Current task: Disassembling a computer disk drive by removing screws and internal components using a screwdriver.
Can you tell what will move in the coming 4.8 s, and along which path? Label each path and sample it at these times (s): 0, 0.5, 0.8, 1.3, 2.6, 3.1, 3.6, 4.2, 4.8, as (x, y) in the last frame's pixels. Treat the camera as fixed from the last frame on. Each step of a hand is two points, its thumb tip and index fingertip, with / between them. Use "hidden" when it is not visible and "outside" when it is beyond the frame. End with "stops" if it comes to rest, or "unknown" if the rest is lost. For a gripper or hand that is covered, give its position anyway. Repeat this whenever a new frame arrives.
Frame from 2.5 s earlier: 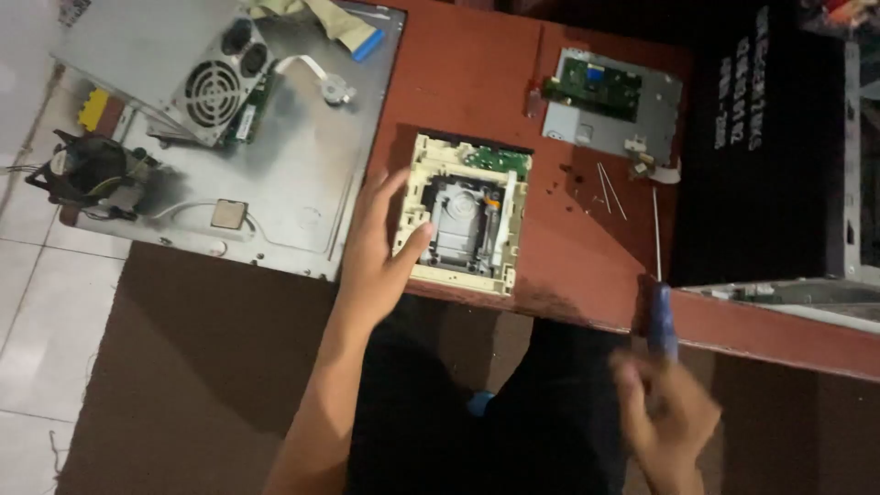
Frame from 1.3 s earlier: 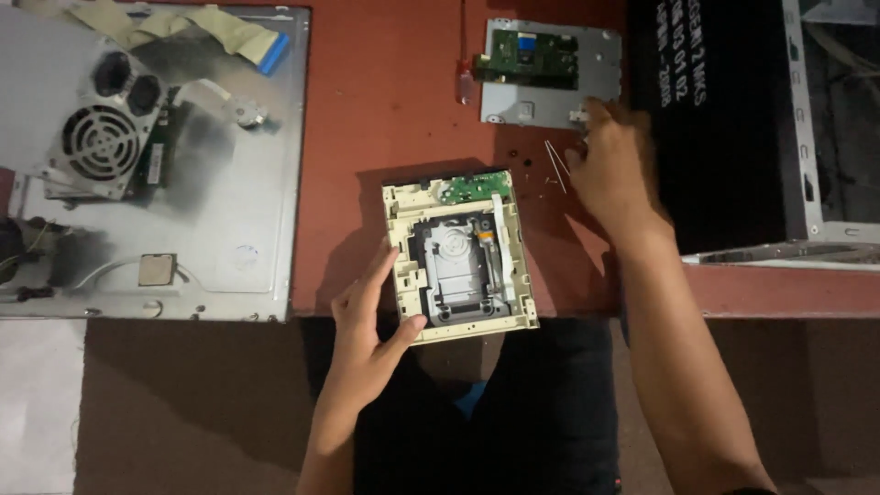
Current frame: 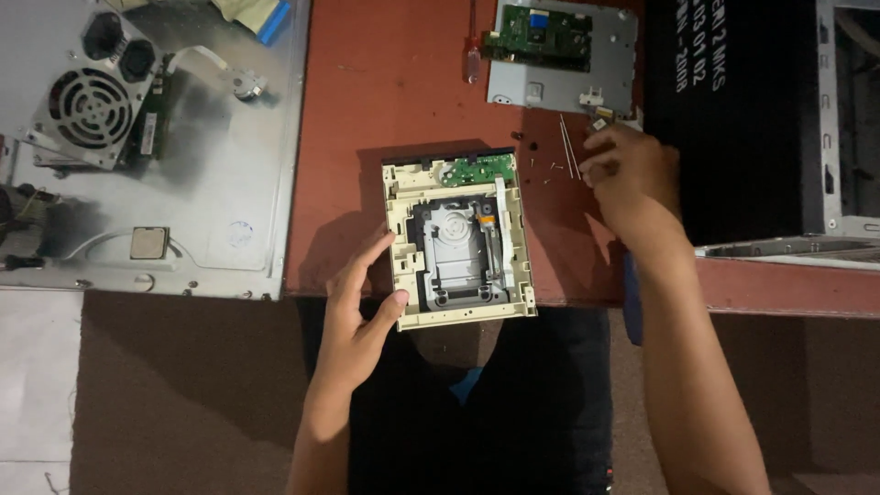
laser pickup with white ribbon cable: (605, 120) (605, 120) (605, 120) (605, 120) (598, 102) (473, 309) (401, 299) (443, 343) (472, 380)
thin metal guide rod: (571, 148) (566, 143) (564, 143) (580, 175) (614, 274) (540, 243) hidden hidden (511, 365)
thin metal guide rod: (565, 148) (565, 148) (562, 143) (577, 175) (615, 274) (533, 245) (522, 253) stops
left hand: (410, 285)/(393, 232) (409, 284)/(395, 232) (408, 286)/(394, 234) (378, 272)/(370, 233) (621, 145)/(596, 96) (464, 329)/(494, 293) (451, 310)/(432, 281) (506, 353)/(482, 308) (522, 441)/(505, 328)
right hand: (590, 161)/(581, 154) (583, 163)/(580, 142) (576, 170)/(582, 150) (591, 207)/(593, 203) (601, 318)/(604, 326) (555, 271)/(565, 268) (540, 344)/(540, 333) (498, 354)/(498, 343) (513, 370)/(529, 364)

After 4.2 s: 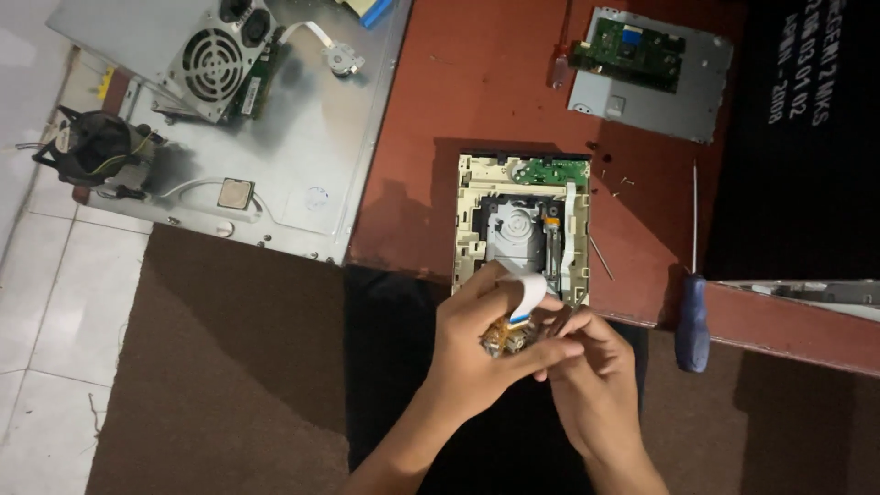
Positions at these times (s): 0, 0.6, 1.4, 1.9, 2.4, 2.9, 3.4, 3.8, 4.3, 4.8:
laser pickup with white ribbon cable: (509, 331) (535, 371) (538, 375) (494, 324) (504, 331) (501, 328) (502, 328) (524, 372) (534, 383) (529, 267)
thin metal guide rod: hidden (569, 365) (571, 468) (548, 366) (542, 357) (533, 349) (535, 349) (552, 406) (550, 342) (548, 286)
left hand: (576, 351)/(556, 304) (584, 438)/(579, 327) (530, 372)/(540, 348) (506, 341)/(503, 290) (521, 346)/(515, 299) (518, 339)/(516, 299) (519, 335)/(516, 295) (520, 391)/(529, 348) (533, 403)/(542, 356) (529, 288)/(532, 251)
right hand: (553, 352)/(556, 341) (571, 369)/(589, 367) (572, 426)/(583, 420) (550, 411)/(555, 389) (546, 400)/(551, 377) (542, 391)/(550, 374) (542, 394)/(550, 373) (557, 430)/(565, 416) (556, 424)/(580, 397) (552, 316)/(556, 296)

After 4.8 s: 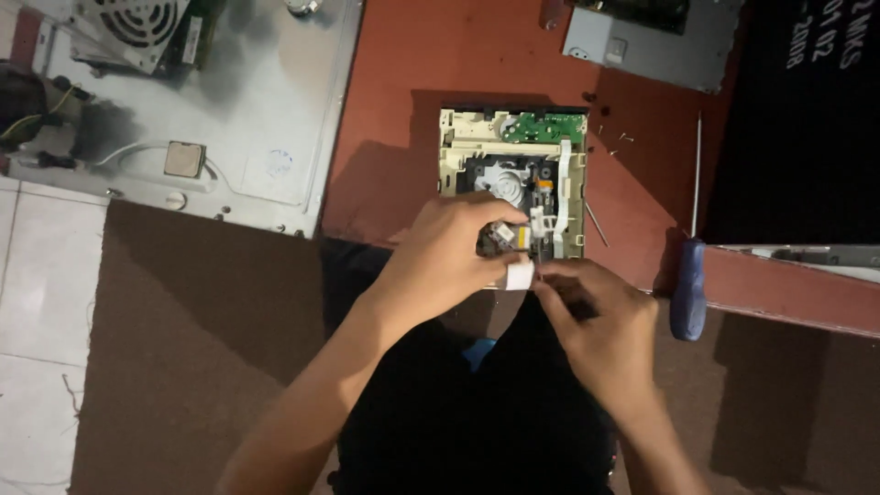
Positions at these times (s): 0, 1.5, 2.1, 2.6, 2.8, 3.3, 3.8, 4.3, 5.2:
laser pickup with white ribbon cable: (517, 237) (515, 217) (514, 217) (513, 218) (514, 217) (521, 215) (517, 217) (518, 224) (516, 227)
thin metal guide rod: (538, 257) (527, 235) (523, 238) (521, 239) (522, 236) (525, 230) (526, 234) stops
thin metal guide rod: (595, 223) (595, 223) (595, 223) (595, 223) (595, 223) (595, 223) (595, 223) (595, 223) (647, 217)
left hand: (517, 260)/(521, 219) (507, 234)/(506, 210) (501, 234)/(501, 209) (493, 237)/(499, 213) (494, 231)/(495, 213) (490, 225)/(495, 212) (483, 229)/(500, 208) (492, 233)/(504, 214) (497, 239)/(509, 213)
right hand: (541, 289)/(547, 268) (581, 248)/(573, 226) (542, 266)/(545, 248) (535, 271)/(532, 246) (541, 269)/(536, 250) (540, 265)/(532, 245) (544, 268)/(535, 229) (689, 243)/(695, 215) (648, 260)/(657, 243)

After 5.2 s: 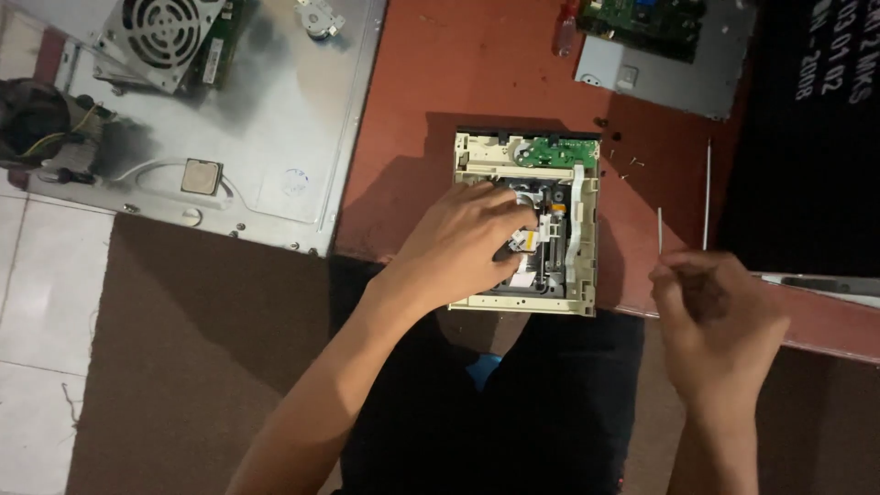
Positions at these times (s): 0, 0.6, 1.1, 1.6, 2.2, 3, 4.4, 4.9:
thin metal guide rod: (660, 234) (632, 256) (566, 263) (560, 267) (601, 228) (596, 250) hidden hidden
left hand: (508, 251)/(522, 227) (509, 248)/(537, 230) (511, 252)/(525, 220) (499, 245)/(538, 208) (497, 248)/(520, 217) (513, 239)/(523, 220) (502, 252)/(512, 229) (513, 250)/(513, 234)
right hand: (660, 277)/(669, 260) (638, 294)/(644, 282) (589, 294)/(580, 267) (585, 293)/(587, 266) (620, 261)/(623, 248) (622, 275)/(622, 266) (536, 279)/(551, 251) (537, 284)/(540, 260)

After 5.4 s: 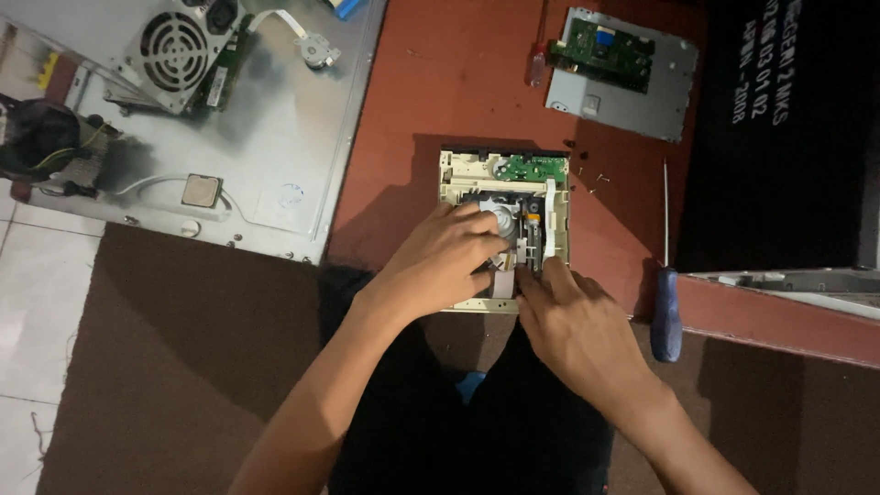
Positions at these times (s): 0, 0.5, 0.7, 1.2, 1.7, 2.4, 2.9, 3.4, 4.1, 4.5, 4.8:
laser pickup with white ribbon cable: (507, 257) (508, 256) (506, 255) (507, 254) (508, 245) (506, 241) stops
thin metal guide rod: hidden hidden hidden hidden (608, 261) (496, 224) (487, 219) stops
left hand: (487, 269)/(496, 254) (490, 273)/(498, 246) (485, 279)/(510, 237) (490, 269)/(496, 243) (503, 270)/(530, 216) (468, 238)/(490, 146) (471, 233)/(489, 144) (466, 231)/(483, 157) (471, 230)/(477, 157) (474, 234)/(481, 162) (476, 238)/(480, 179)
right hand: (520, 297)/(522, 276) (531, 306)/(528, 270) (530, 305)/(526, 269) (534, 310)/(528, 278) (624, 274)/(610, 250) (502, 188)/(505, 175) (487, 201)/(490, 189) (491, 203)/(480, 199) (489, 192)/(487, 189) (490, 196)/(487, 189) (495, 208)/(481, 200)

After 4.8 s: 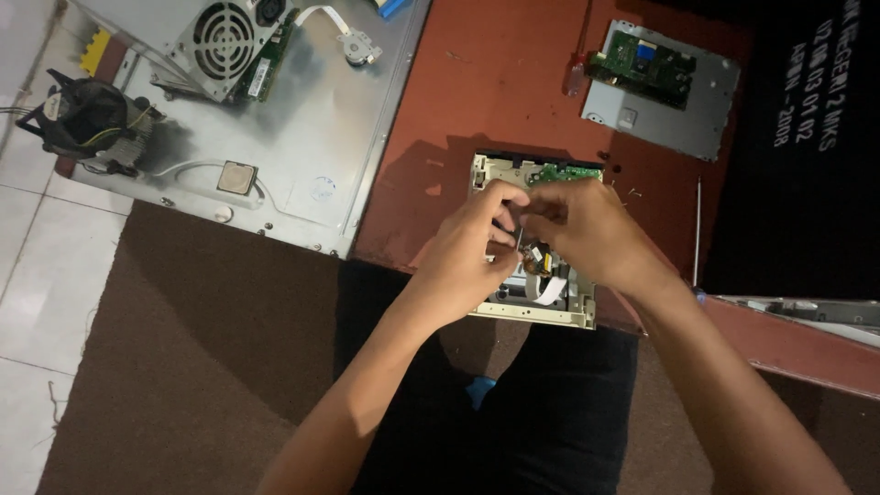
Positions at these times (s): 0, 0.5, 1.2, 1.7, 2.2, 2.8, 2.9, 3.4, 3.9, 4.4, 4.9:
thin metal guide rod: (520, 239) (527, 219) (532, 275) (526, 277) (521, 275) (516, 278) hidden hidden hidden hidden hidden
left hand: (513, 255)/(523, 197) (509, 262)/(519, 199) (512, 256)/(522, 201) (515, 258)/(524, 203) (512, 259)/(523, 205) (514, 262)/(528, 208) (514, 262)/(529, 210) (517, 262)/(527, 214) (508, 300)/(551, 226) (505, 299)/(545, 221) (504, 286)/(506, 249)
right hand: (532, 226)/(518, 217) (542, 185)/(521, 146) (546, 291)/(539, 306) (527, 313)/(528, 320) (521, 314)/(515, 318) (514, 285)/(525, 303) (509, 295)/(517, 287) (534, 298)/(538, 242) (550, 272)/(533, 246) (546, 288)/(533, 253) (536, 280)/(529, 247)

